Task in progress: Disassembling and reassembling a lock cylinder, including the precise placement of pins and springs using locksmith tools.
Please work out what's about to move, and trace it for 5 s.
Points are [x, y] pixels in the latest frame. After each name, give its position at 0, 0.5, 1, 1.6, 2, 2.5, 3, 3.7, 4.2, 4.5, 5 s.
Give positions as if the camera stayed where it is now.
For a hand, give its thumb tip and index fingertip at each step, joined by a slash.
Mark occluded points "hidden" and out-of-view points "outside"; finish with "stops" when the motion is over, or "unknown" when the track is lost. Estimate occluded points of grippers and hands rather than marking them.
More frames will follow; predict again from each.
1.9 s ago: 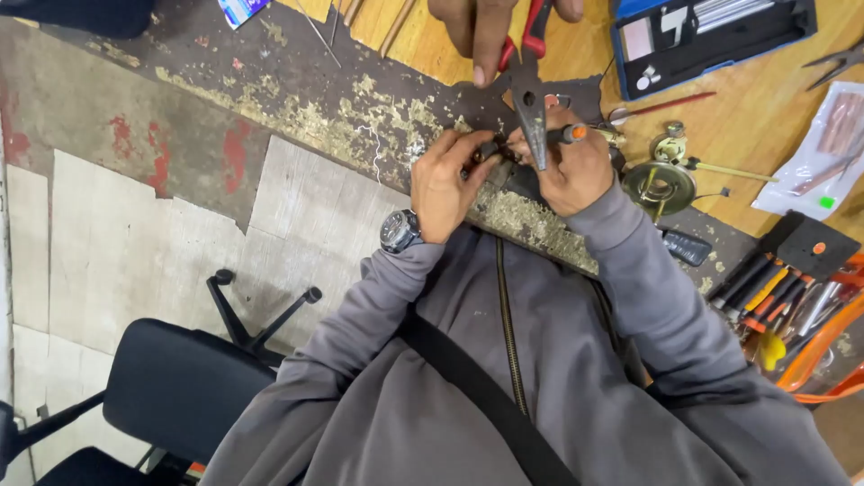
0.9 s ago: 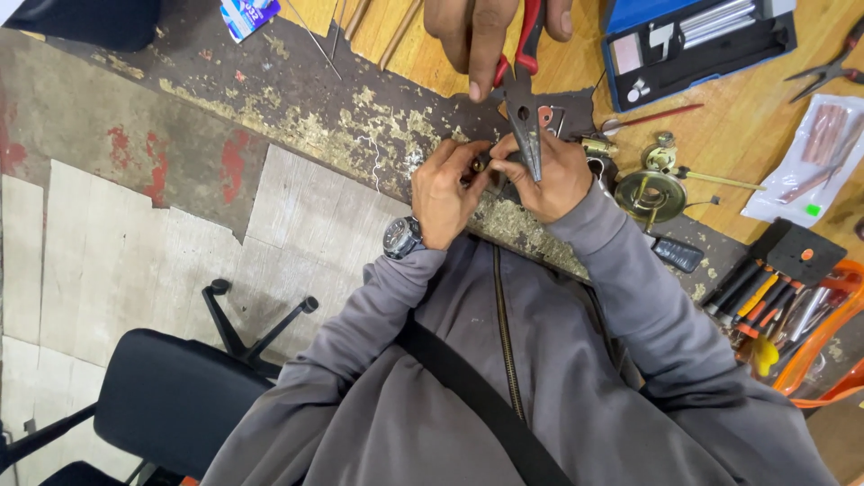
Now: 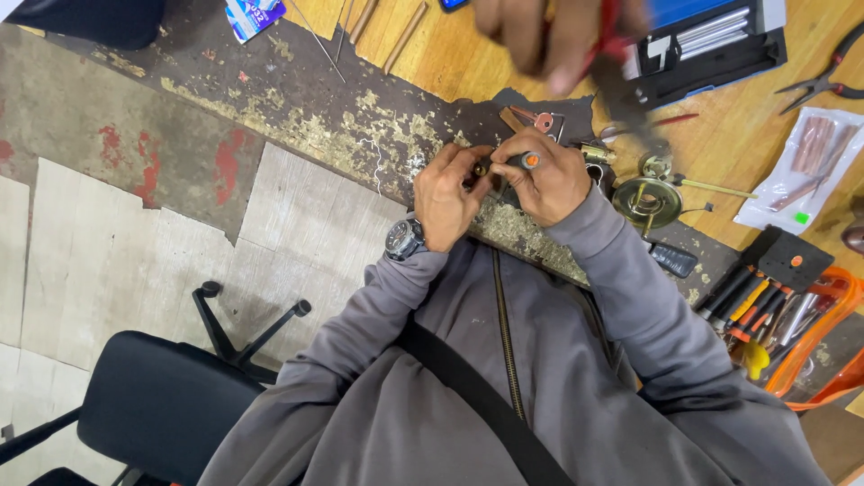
small grey screwdriver with orange cap: [520, 161] [518, 160] [543, 154] [543, 159] [524, 164] [518, 165] [533, 161] [557, 155] [577, 154] [576, 173] [551, 192]
silver lock cylinder: [478, 170] [478, 169] [487, 168] [483, 173] [481, 174] [478, 176] [474, 177] [483, 171] [479, 170] [506, 196] [520, 209]
left hand: [491, 172]/[488, 150] [489, 171]/[488, 152] [492, 173]/[493, 156] [493, 173]/[494, 158] [496, 172]/[493, 158] [494, 173]/[490, 159] [486, 172]/[481, 166] [491, 173]/[491, 156] [486, 175]/[485, 155] [516, 204]/[512, 174] [529, 215]/[527, 192]
right hand: [493, 164]/[495, 158] [497, 162]/[500, 160] [515, 155]/[519, 154] [514, 156]/[517, 155] [497, 169]/[500, 164] [488, 172]/[494, 165] [481, 174]/[498, 158] [528, 158]/[533, 152] [541, 154]/[543, 149] [555, 180]/[539, 172] [539, 205]/[531, 184]

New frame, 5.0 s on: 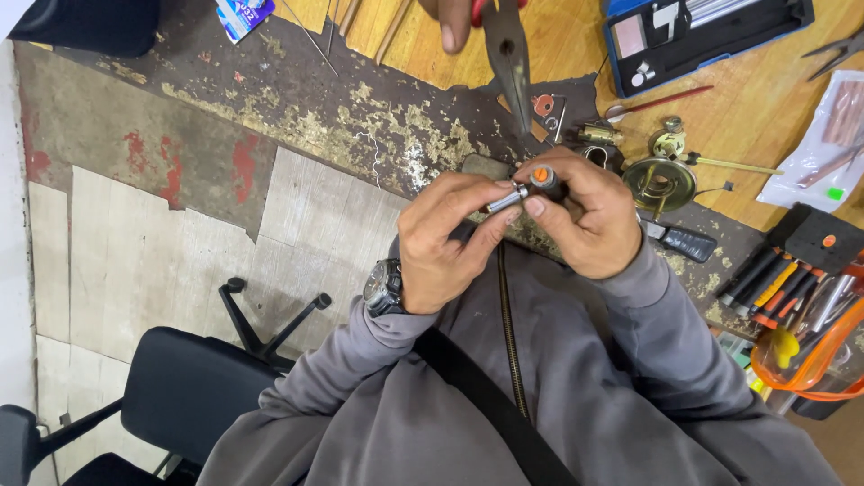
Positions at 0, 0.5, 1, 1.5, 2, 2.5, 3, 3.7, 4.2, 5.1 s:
small grey screwdriver with orange cap: [543, 181] [526, 151] [545, 115] [556, 153] [553, 150] [540, 148] [523, 135] [535, 133] [543, 131] [525, 140]
silver lock cylinder: [505, 201] [497, 178] [477, 169] [478, 173] [482, 170] stops
left hand: [516, 206]/[510, 183] [503, 187]/[500, 159] [485, 167]/[483, 155] [488, 170]/[488, 160] stops
right hand: [531, 195]/[522, 174] [524, 170]/[514, 164] [534, 131]/[524, 127] [525, 148]/[522, 143] [523, 144]/[522, 139] [511, 144]/[509, 140] [498, 135]/[503, 132] [513, 132]/[516, 126] [510, 132]/[509, 130] [506, 138]/[510, 128]

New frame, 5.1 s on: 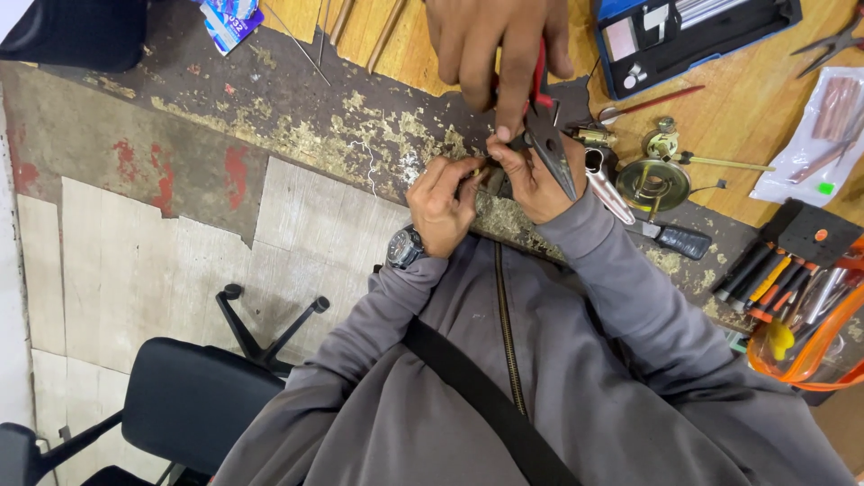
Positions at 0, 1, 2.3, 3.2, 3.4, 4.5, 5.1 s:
small grey screwdriver with orange cap: [517, 143] [519, 147] [521, 146] [551, 138] [548, 138] [515, 149] [521, 154]
silver lock cylinder: [478, 171] [474, 172] [472, 172] [469, 164] [469, 166] [462, 162] [469, 166]
left hand: [479, 170]/[480, 164] [478, 170]/[479, 164] [479, 169]/[479, 161] [482, 172]/[473, 145] [480, 166]/[468, 156] [471, 159]/[466, 152] [477, 172]/[471, 150]
right hand: [498, 142]/[501, 132] [490, 146]/[491, 145] [494, 149]/[493, 144] [525, 134]/[517, 135] [520, 135]/[513, 137] [492, 149]/[491, 144] [492, 148]/[491, 144]

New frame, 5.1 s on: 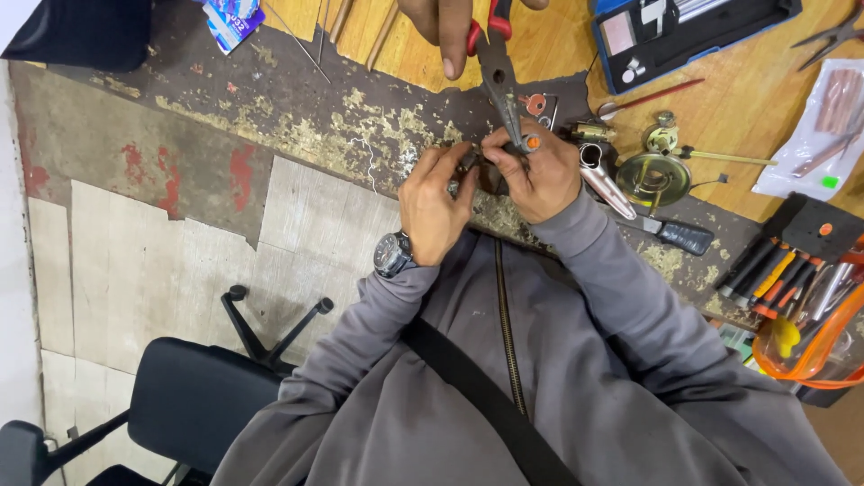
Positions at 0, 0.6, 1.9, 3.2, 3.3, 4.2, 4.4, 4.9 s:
small grey screwdriver with orange cap: [518, 147] [510, 146] hidden hidden hidden [508, 159] stops
silver lock cylinder: [467, 161] [467, 163] [461, 183] [457, 185] [457, 185] [461, 189] [459, 187] [458, 181]
left hand: [475, 167]/[470, 144] [477, 163]/[475, 145] [478, 169]/[474, 155] [474, 171]/[468, 158] [474, 171]/[468, 157] [480, 173]/[476, 161] [478, 172]/[471, 162] [478, 171]/[470, 157]
right hand: [489, 142]/[488, 138] [483, 143]/[482, 138] [474, 158]/[481, 149] [467, 160]/[475, 142] [465, 161]/[474, 144] [488, 156]/[483, 145] [476, 167]/[479, 144] [476, 158]/[485, 147]

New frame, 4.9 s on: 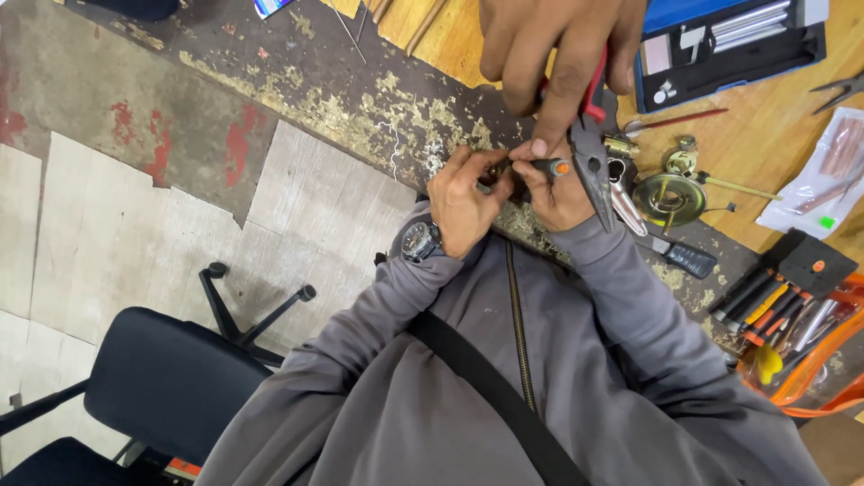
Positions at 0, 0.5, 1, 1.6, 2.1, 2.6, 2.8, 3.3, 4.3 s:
small grey screwdriver with orange cap: [545, 166] [553, 160] [561, 154] [558, 157] [536, 171] [531, 168] [530, 167] [540, 165] [565, 162]
right hand: [514, 157]/[524, 148] [523, 148]/[513, 158] [542, 151]/[553, 142] [530, 155]/[532, 148] [507, 164]/[516, 158] [508, 162]/[524, 151] [497, 162]/[516, 153] [524, 163]/[518, 152] [535, 157]/[538, 152]

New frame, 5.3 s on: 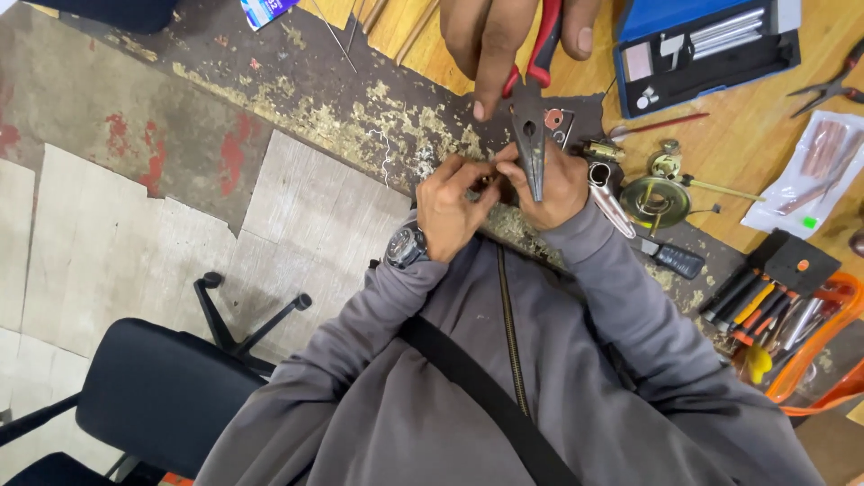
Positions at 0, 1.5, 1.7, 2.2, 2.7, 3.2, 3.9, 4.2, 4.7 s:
small grey screwdriver with orange cap: hidden [530, 174] [528, 176] [526, 175] [525, 180] [550, 173] [525, 179] [517, 184] [515, 185]
left hand: [497, 177]/[493, 170] [496, 181]/[494, 181] [499, 183]/[497, 181] [496, 182]/[495, 180] [495, 182]/[494, 181] [498, 188]/[495, 182] [500, 186]/[495, 186] stops
right hand: [503, 163]/[505, 152] [502, 175]/[506, 160] [505, 175]/[508, 161] [507, 171]/[510, 150] [495, 181]/[501, 165] [517, 168]/[521, 160] [501, 174]/[506, 167] [489, 179]/[498, 168] [496, 178]/[510, 176]

